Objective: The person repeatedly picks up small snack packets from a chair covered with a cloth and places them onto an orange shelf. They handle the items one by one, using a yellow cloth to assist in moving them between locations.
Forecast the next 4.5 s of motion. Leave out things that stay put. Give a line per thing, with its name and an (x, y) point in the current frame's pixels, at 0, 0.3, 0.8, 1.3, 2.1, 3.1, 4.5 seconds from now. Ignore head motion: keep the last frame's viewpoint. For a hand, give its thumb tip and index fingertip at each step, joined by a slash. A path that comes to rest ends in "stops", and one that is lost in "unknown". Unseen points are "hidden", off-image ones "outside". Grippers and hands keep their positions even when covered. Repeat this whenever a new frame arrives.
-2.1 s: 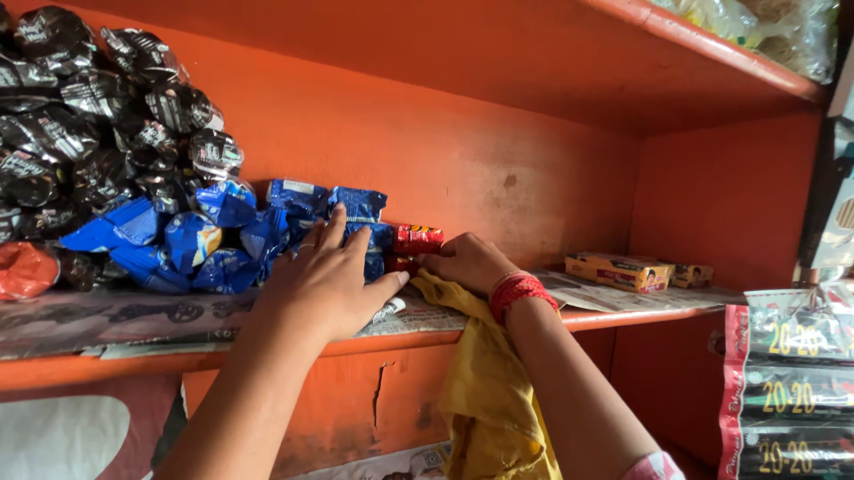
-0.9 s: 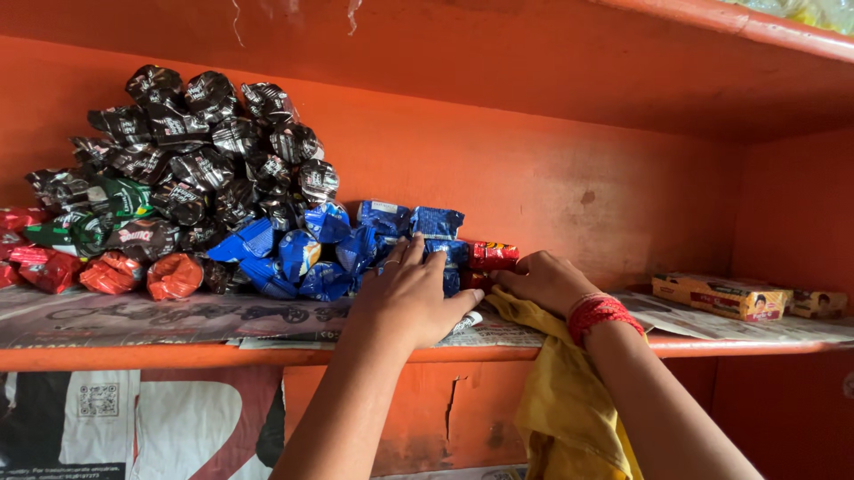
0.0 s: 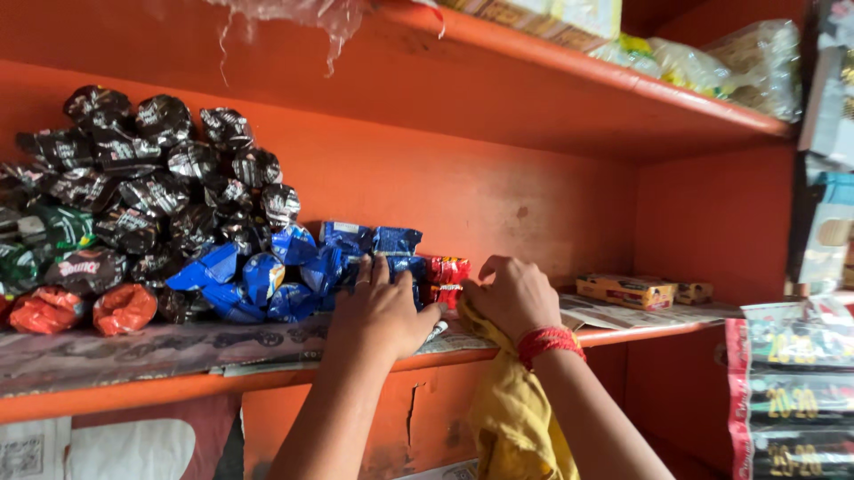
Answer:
yellow cloth: (514, 400) (511, 421) outside outside outside outside outside
left hand: (438, 307)/(401, 269) (440, 309)/(405, 273) (495, 401)/(504, 353) outside outside outside outside
right hand: (462, 284)/(482, 280) (462, 312)/(478, 310) (538, 404)/(534, 359) outside outside outside outside

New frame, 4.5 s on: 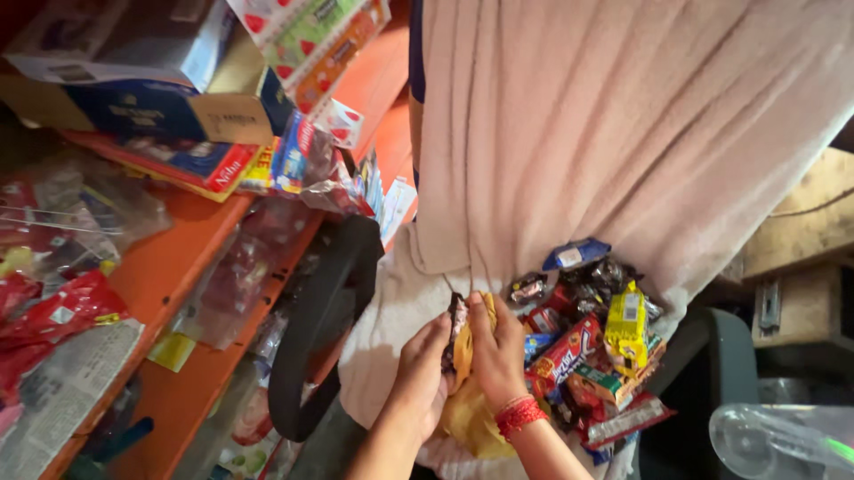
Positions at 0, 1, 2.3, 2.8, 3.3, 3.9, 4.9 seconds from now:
yellow cloth: (474, 393) (467, 411) hidden hidden hidden hidden hidden
dark brown snack packet: (455, 327) (374, 339) hidden hidden hidden hidden hidden
left hand: (443, 321)/(463, 315) (354, 329)/(375, 322) unknown
right hand: (475, 295)/(465, 304) (405, 354)/(397, 318) unknown

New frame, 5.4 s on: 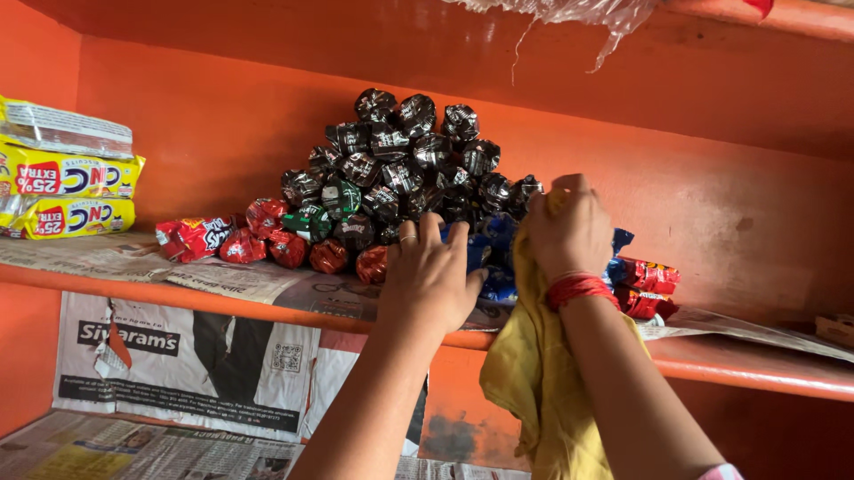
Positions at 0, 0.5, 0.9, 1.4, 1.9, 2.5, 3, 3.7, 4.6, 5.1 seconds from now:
yellow cloth: (550, 373) (538, 378) (537, 394) (543, 435) outside outside outside outside outside outside
left hand: (478, 278)/(456, 232) (470, 284)/(456, 233) (455, 286)/(487, 208) (459, 308)/(491, 269) (603, 376)/(635, 339) outside outside outside outside outside
right hand: (536, 192)/(557, 187) (495, 218)/(518, 206) (479, 264)/(495, 255) (481, 311)/(495, 314) (627, 373)/(641, 373) outside outside outside outside outside

